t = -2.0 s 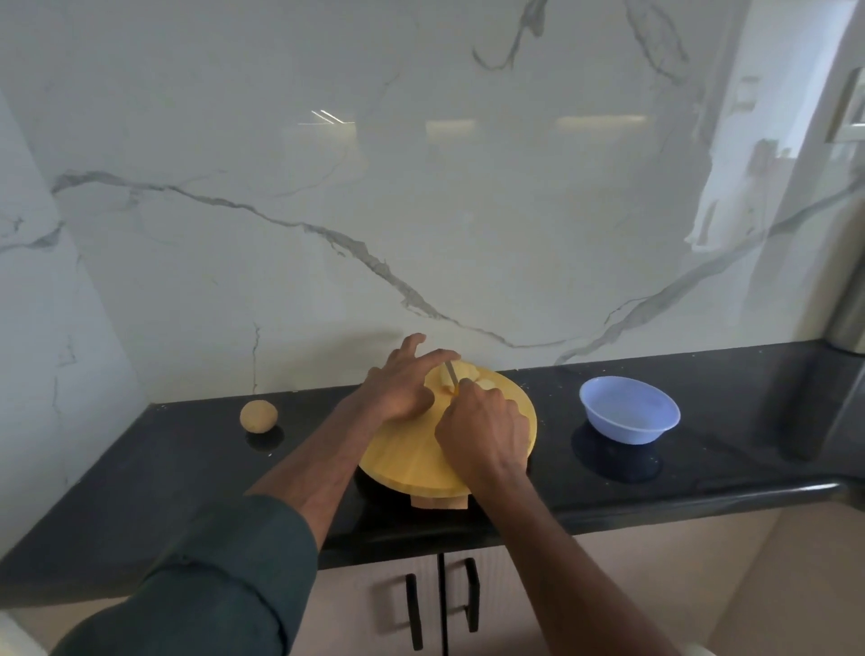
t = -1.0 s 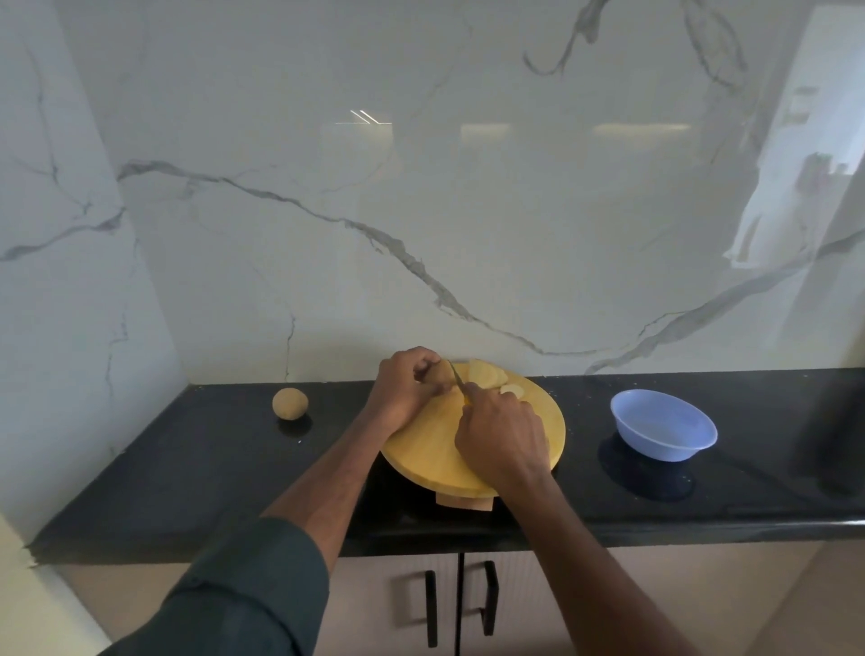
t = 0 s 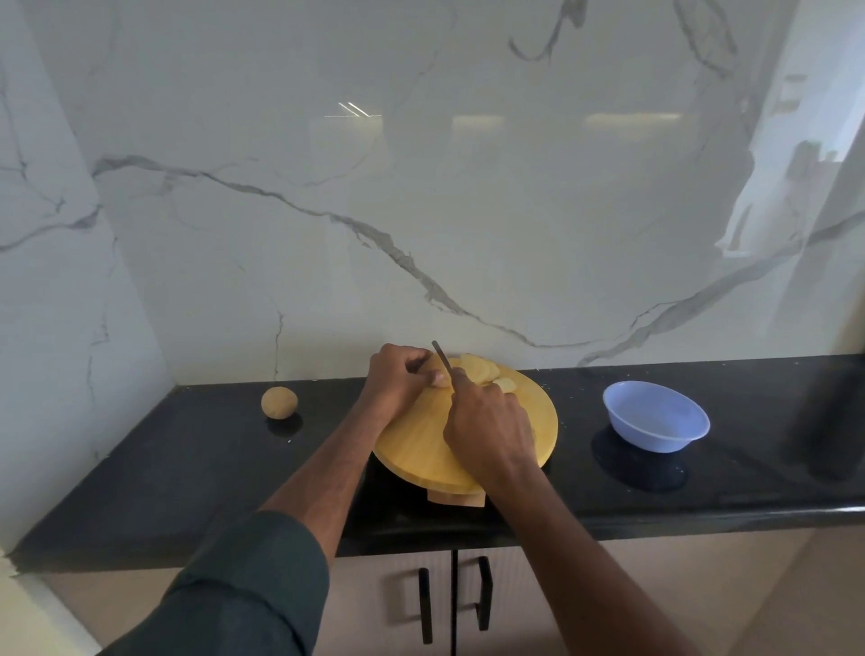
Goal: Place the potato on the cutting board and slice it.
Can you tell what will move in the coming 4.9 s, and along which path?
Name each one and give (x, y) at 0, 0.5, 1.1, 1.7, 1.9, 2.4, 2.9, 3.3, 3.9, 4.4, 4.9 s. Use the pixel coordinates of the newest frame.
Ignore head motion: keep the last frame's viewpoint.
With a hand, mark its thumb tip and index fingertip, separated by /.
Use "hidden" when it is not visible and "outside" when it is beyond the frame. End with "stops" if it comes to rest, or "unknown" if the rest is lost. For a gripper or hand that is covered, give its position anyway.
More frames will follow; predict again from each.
small knife with yellow handle: (450, 371) (442, 369) (446, 378) (450, 394) (454, 396) (463, 391) (468, 383) (469, 381) (438, 367) stops
left hand: (450, 376)/(440, 375) (439, 377)/(441, 376) (442, 376)/(433, 357) (442, 379)/(434, 358) (441, 379)/(434, 359) (435, 383)/(432, 369) (450, 384)/(441, 356) (433, 378)/(424, 348) (429, 376)/(423, 352) (434, 374)/(429, 357) (439, 379)/(438, 364)
right hand: (470, 397)/(458, 358) (461, 391)/(448, 371) (458, 398)/(446, 374) (465, 417)/(455, 403) (469, 422)/(457, 406) (474, 407)/(465, 386) (480, 402)/(470, 378) (482, 406)/(473, 380) (452, 392)/(445, 362) stops

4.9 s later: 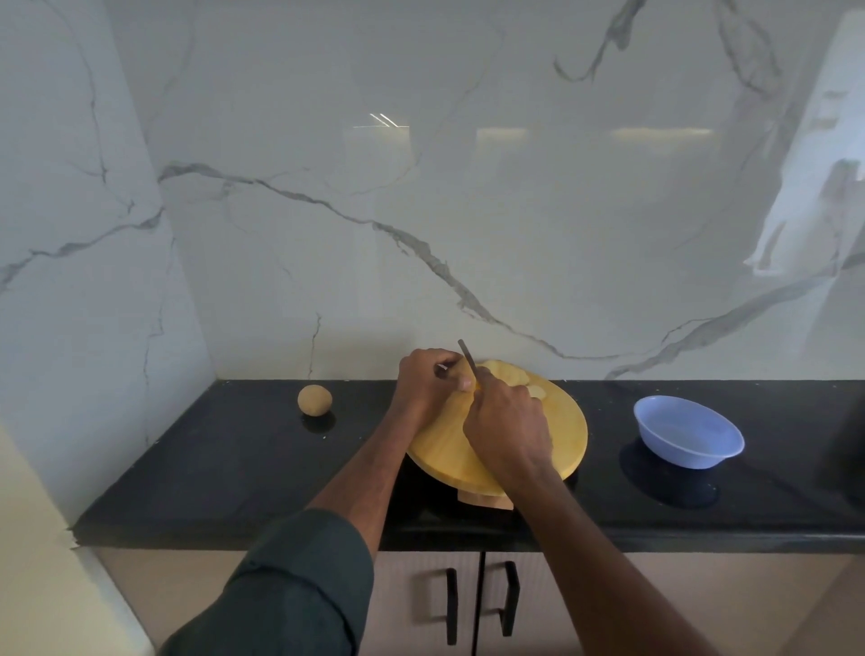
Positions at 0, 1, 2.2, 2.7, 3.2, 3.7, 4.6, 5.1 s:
small knife with yellow handle: (474, 369) (473, 372) (471, 382) (478, 399) (491, 395) (488, 400) (489, 397) (480, 374)
left hand: (472, 385)/(469, 370) (470, 376)/(471, 383) (462, 374)/(457, 389) (464, 381)/(456, 364) (462, 381)/(459, 363) (460, 382)/(457, 357) stops
right hand: (487, 394)/(478, 362) (488, 398)/(479, 368) (481, 396)/(473, 383) (491, 422)/(483, 409) (505, 410)/(494, 393) (502, 412)/(493, 398) (502, 414)/(493, 396) (490, 390)/(484, 362)

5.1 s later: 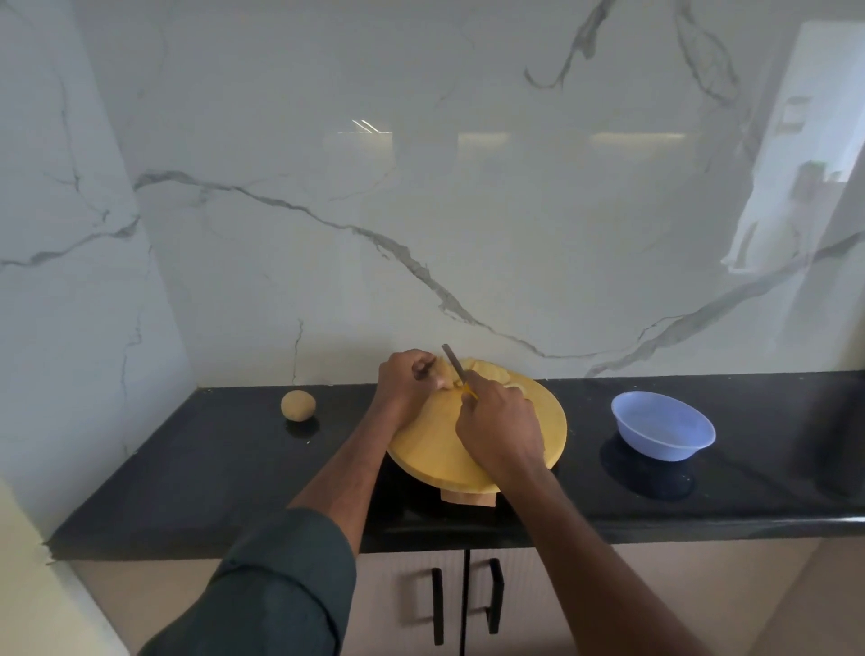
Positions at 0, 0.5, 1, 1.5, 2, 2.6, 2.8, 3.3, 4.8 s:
small knife with yellow handle: (461, 375) (457, 373) (460, 371) (458, 375) (455, 375) (456, 384) (456, 390) (460, 396) (472, 383)
left hand: (443, 377)/(433, 358) (446, 380)/(443, 367) (453, 384)/(445, 374) (450, 383)/(444, 372) (443, 381)/(444, 385) (443, 381)/(439, 382) (447, 383)/(441, 381) (441, 379)/(438, 369) (445, 380)/(436, 363)
right hand: (471, 390)/(465, 363) (467, 391)/(461, 363) (471, 391)/(463, 364) (473, 400)/(464, 367) (469, 399)/(459, 371) (471, 406)/(459, 388) (465, 404)/(458, 391) (474, 415)/(464, 405) (486, 402)/(477, 380)

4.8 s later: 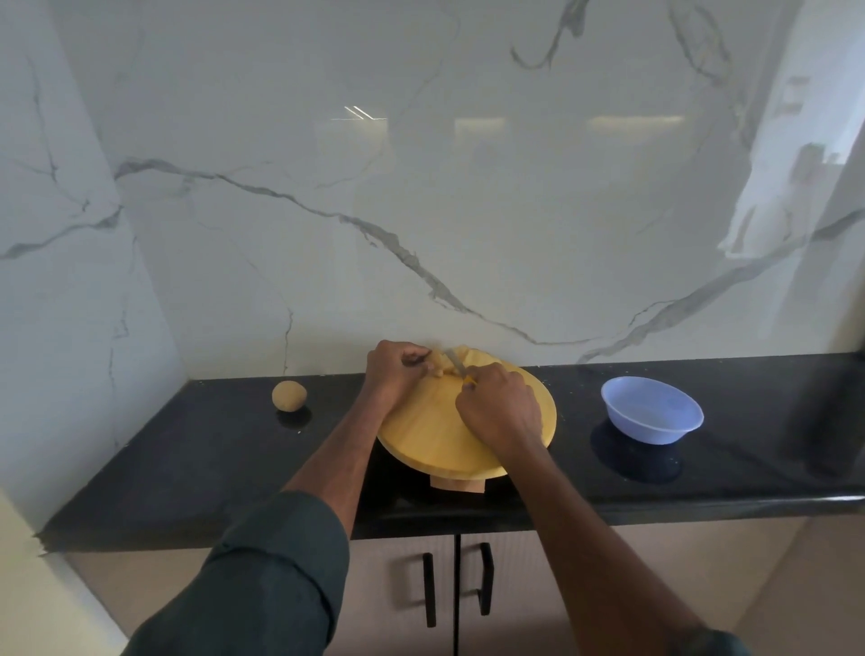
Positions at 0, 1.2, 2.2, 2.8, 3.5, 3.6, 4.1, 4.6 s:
small knife with yellow handle: (461, 371) (449, 364) (439, 369) (443, 381) (462, 369) (458, 363) (443, 366) (437, 366)
left hand: (435, 368)/(426, 351) (435, 362)/(433, 356) (428, 365)/(417, 383) (430, 365)/(419, 380) (430, 365)/(428, 364) (429, 364)/(429, 368) (429, 363)/(428, 364) (425, 367)/(415, 383)
right hand: (475, 388)/(466, 367) (461, 385)/(453, 354) (454, 386)/(443, 375) (460, 400)/(452, 399) (470, 384)/(462, 365) (466, 376)/(460, 356) (453, 381)/(447, 354) (451, 382)/(440, 370)

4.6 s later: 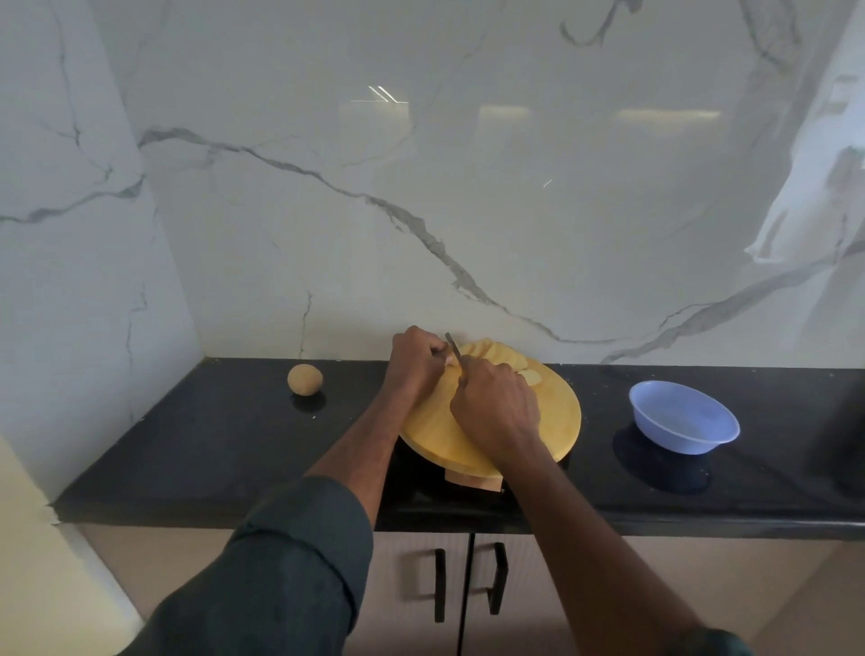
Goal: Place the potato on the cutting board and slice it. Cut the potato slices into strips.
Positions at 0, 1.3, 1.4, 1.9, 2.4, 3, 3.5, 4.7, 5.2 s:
small knife with yellow handle: (459, 358) (474, 375) (477, 375) (512, 353) (509, 353) (536, 339) (563, 335) (512, 398) (508, 403)
partly sliced potato: (449, 356) (448, 354) (448, 354) (455, 354) (458, 348) (460, 347) hidden (464, 347) (464, 347)
small round potato slice: (530, 377) (530, 377) (530, 377) (530, 377) (530, 377) (530, 377) (527, 375) (481, 399) (481, 391)
left hand: (445, 358)/(434, 375) (442, 353)/(441, 366) (442, 352)/(441, 366) (463, 352)/(443, 373) (459, 338)/(443, 361) (467, 347)/(458, 336) (539, 377)/(531, 362) (493, 399)/(490, 398) (492, 397)/(504, 375)
right hand: (473, 376)/(462, 363) (495, 392)/(476, 375) (500, 392)/(479, 372) (521, 365)/(518, 345) (518, 365)/(520, 345) (544, 354)/(549, 333) (573, 348)/(577, 331) (523, 408)/(510, 375) (523, 413)/(499, 381)

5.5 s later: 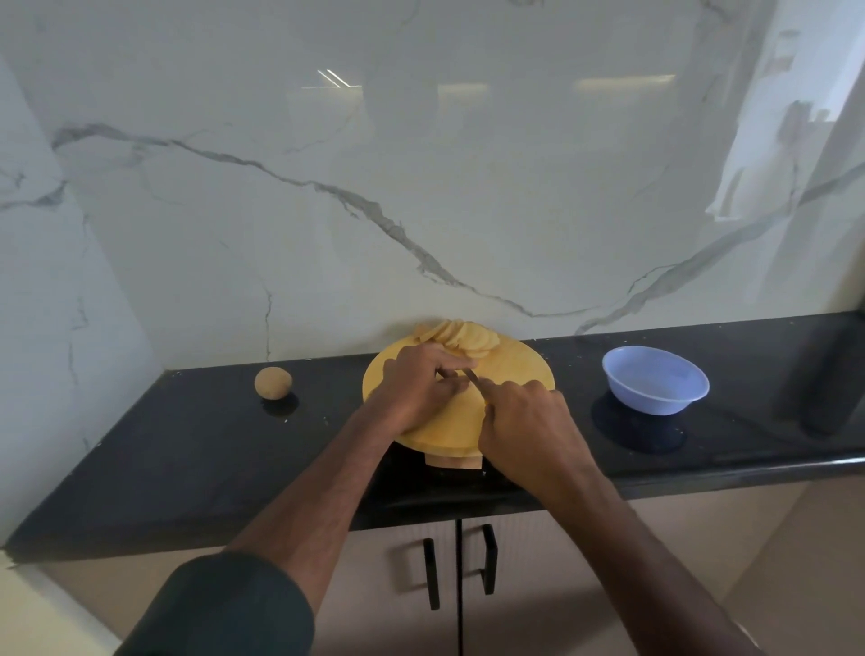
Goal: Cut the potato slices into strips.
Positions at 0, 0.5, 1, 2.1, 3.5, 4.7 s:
small knife with yellow handle: (478, 385) (489, 402) (481, 382) (498, 414) (476, 403) (468, 398)
left hand: (469, 378)/(482, 359) (465, 375)/(484, 374) (467, 378)/(463, 345) (465, 382)/(474, 375) (457, 382)/(471, 375) (449, 377)/(461, 371)
right hand: (490, 405)/(470, 373) (503, 427)/(486, 392) (498, 399)/(479, 363) (517, 426)/(495, 391) (491, 426)/(472, 394) (477, 424)/(464, 404)

